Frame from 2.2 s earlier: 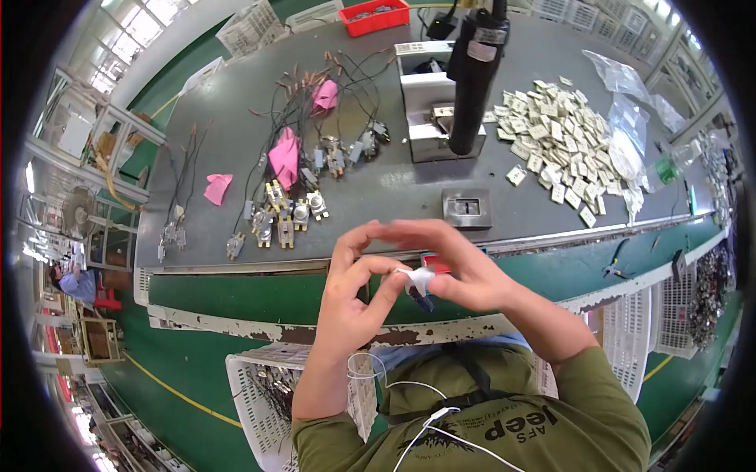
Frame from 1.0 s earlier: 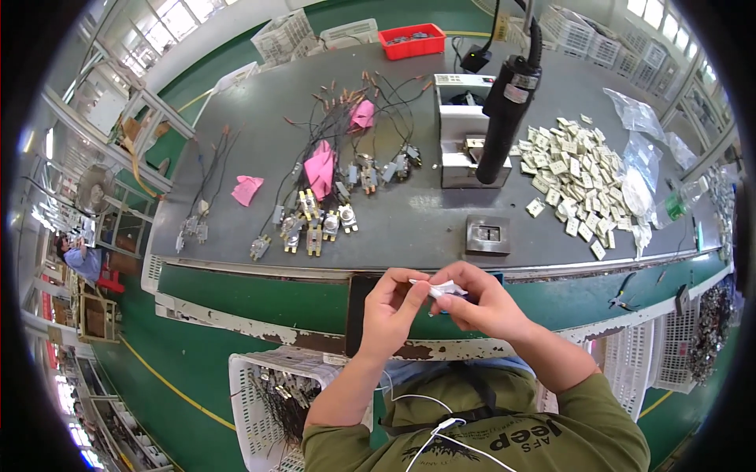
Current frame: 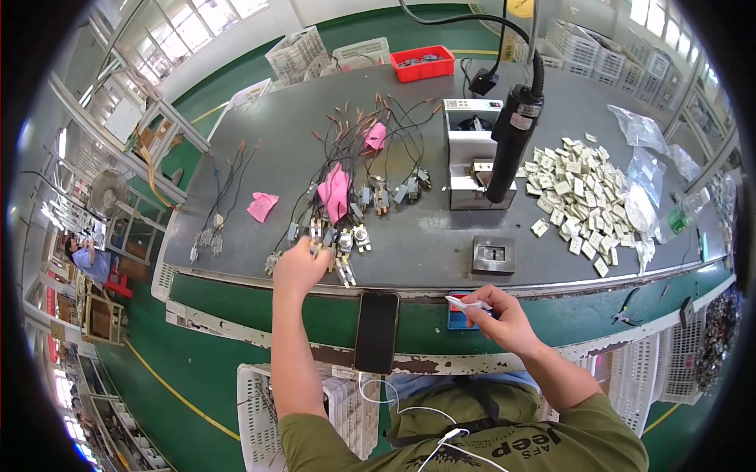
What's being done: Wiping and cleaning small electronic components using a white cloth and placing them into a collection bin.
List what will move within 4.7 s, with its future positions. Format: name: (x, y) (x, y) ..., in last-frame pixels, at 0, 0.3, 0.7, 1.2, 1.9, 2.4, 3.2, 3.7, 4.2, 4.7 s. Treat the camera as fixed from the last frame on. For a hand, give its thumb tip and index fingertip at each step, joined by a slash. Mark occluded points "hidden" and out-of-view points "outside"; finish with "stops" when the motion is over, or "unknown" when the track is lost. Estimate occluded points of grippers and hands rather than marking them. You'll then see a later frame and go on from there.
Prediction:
white cloth: (464, 304) (495, 295) (487, 301) (482, 295) (446, 329) (443, 331) stops
small blue-handled screwdriver: (489, 312) (520, 303) hidden hidden (482, 328) stops
wired component with brass terminals: (315, 249) (275, 340) (346, 344) (390, 335) (420, 341) stops
left hand: (321, 249)/(307, 247) (289, 326)/(278, 316) (336, 364)/(302, 317) (399, 357)/(377, 320) (431, 364)/(412, 326) (431, 366)/(412, 328) unknown
right hand: (470, 313)/(466, 304) (502, 306)/(499, 294) (498, 302)/(497, 300) (496, 296)/(493, 292) (463, 336)/(458, 329) (463, 337)/(457, 330) (464, 343)/(459, 336) stops

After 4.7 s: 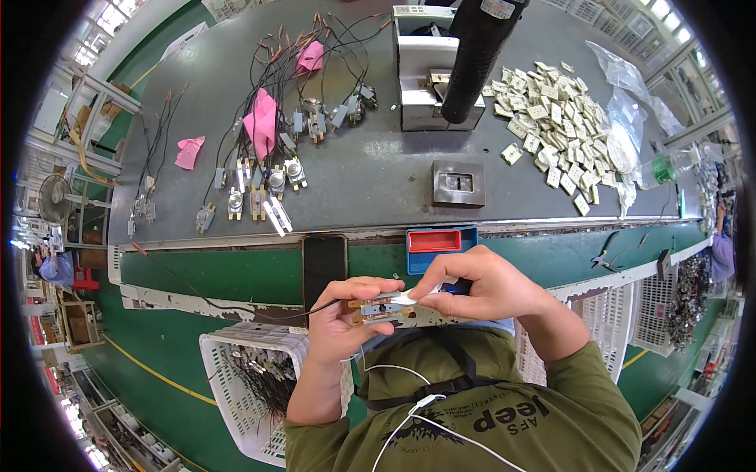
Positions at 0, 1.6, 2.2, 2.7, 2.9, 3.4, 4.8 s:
white cloth: (406, 297) (409, 305) (406, 308) (405, 307) (407, 304) (407, 303) (464, 256)
small blue-handled screwdriver: (456, 287) (459, 293) (456, 297) (457, 298) (458, 295) (459, 292) (501, 254)
wired component with brass terminals: (380, 309) (375, 305) (380, 305) (377, 305) (377, 302) hidden (192, 320)
right hand: (428, 304)/(420, 297) (438, 310)/(428, 304) (430, 312)/(423, 307) (433, 310)/(423, 304) (434, 308)/(426, 303) (433, 308)/(425, 302) (476, 257)/(476, 252)

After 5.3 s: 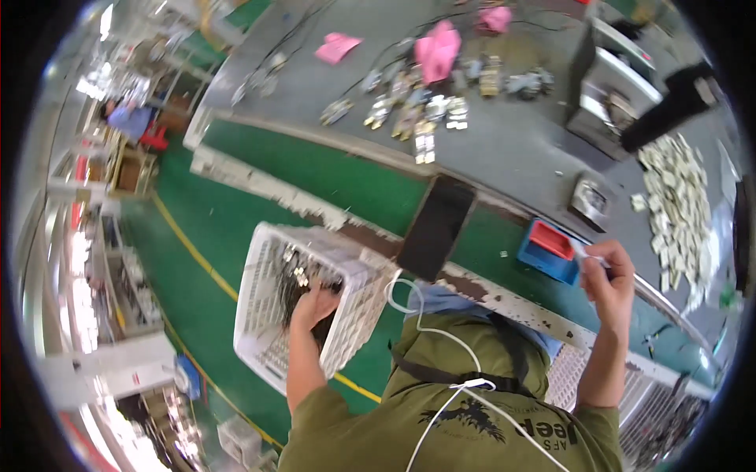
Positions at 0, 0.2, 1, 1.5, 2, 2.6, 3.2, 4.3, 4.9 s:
white cloth: (581, 251) (556, 257) (559, 260) (554, 260) (561, 241) (562, 248) (560, 245) (567, 236) (565, 225)
small blue-handled screwdriver: (593, 278) (587, 278) (571, 270) (582, 252) (588, 247) (579, 257) (583, 256) (590, 249) (598, 249)
left hand: (313, 279)/(329, 293) (288, 242)/(299, 257) (526, 264)/(556, 248) (535, 246)/(555, 241) (551, 250)/(569, 233) (549, 244)/(566, 235) (546, 241)/(552, 237) (554, 232)/(565, 226) (558, 219)/(553, 208)
right hand: (587, 256)/(587, 256) (566, 270)/(566, 260) (543, 291)/(563, 214) (579, 250)/(572, 215) (570, 242)/(563, 236) (563, 251)/(559, 246) (564, 255)/(571, 249) (575, 246)/(575, 242) (588, 243)/(581, 246)

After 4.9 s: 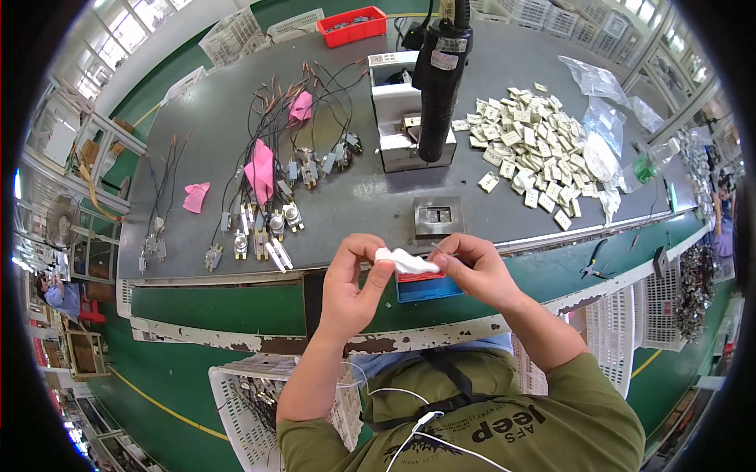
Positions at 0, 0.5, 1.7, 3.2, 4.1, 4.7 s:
white cloth: (405, 261) (382, 266) (388, 268) (373, 254) (321, 259) (350, 254)
small blue-handled screwdriver: (455, 256) (439, 254) (451, 238) (446, 221) (350, 286) (365, 279)
left hand: (390, 264)/(382, 257) (387, 268)/(370, 257) (360, 249)/(351, 242) (334, 235)/(332, 235) (321, 241)/(317, 233) (340, 269)/(346, 248)
right hand: (439, 260)/(439, 263) (416, 265)/(415, 237) (422, 249)/(437, 240) (423, 222)/(424, 233) (351, 294)/(331, 292) (353, 279)/(336, 269)

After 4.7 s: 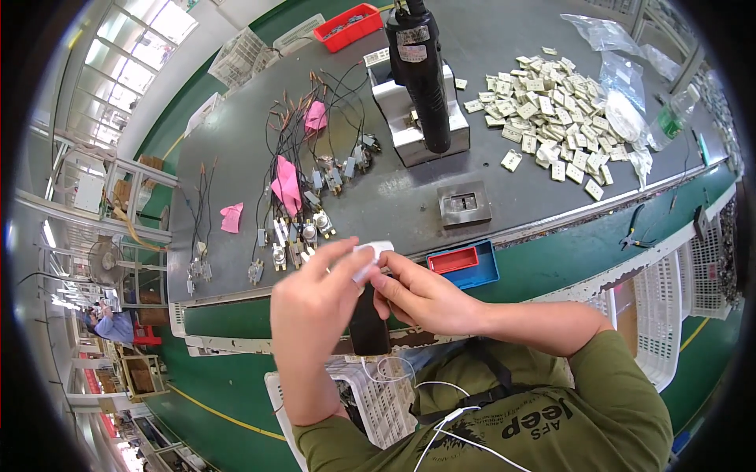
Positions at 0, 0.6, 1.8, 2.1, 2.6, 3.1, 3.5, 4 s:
white cloth: (371, 257) (389, 267) (412, 275) (431, 281) (476, 267) (466, 256) (469, 257) (459, 260)
small blue-handled screwdriver: (390, 280) (413, 286) hidden hidden (502, 270) (486, 251) (489, 249) (492, 248)
wired component with brass terminals: (304, 265) (304, 265) (304, 265) (304, 265) (301, 297) (271, 359) (325, 336) (360, 316)
left hand: (362, 274)/(364, 253) (375, 270)/(369, 255) (404, 293)/(391, 278) (397, 271)/(384, 262) (312, 292)/(293, 281) (283, 360)/(254, 333) (337, 356)/(302, 314) (388, 335)/(353, 311)
right hand: (377, 281)/(362, 273) (395, 291)/(382, 274) (416, 266)/(413, 263) (430, 283)/(424, 273) (476, 271)/(475, 263) (476, 254)/(476, 249) (474, 253)/(477, 251) (471, 260)/(469, 256)

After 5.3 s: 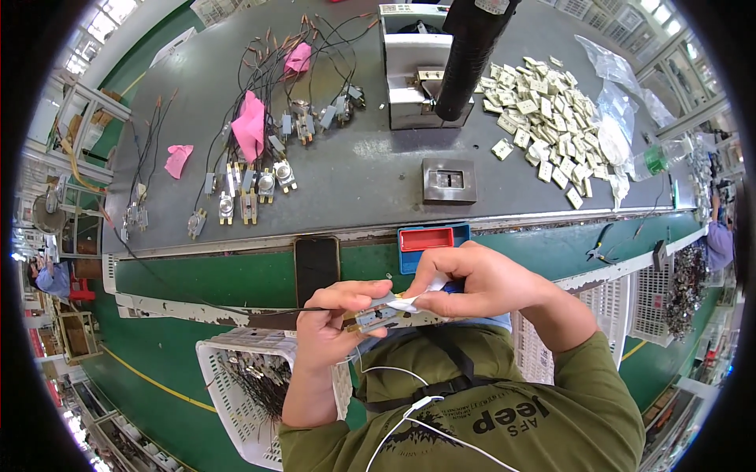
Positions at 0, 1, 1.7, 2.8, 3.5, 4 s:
wired component with brass terminals: (376, 314) (375, 312) (368, 311) (366, 310) (364, 308) (363, 300)
left hand: (388, 341)/(362, 302) (388, 337)/(362, 299) (384, 341)/(354, 293) (380, 338)/(351, 291) (378, 339)/(349, 288) (380, 325)/(350, 288)

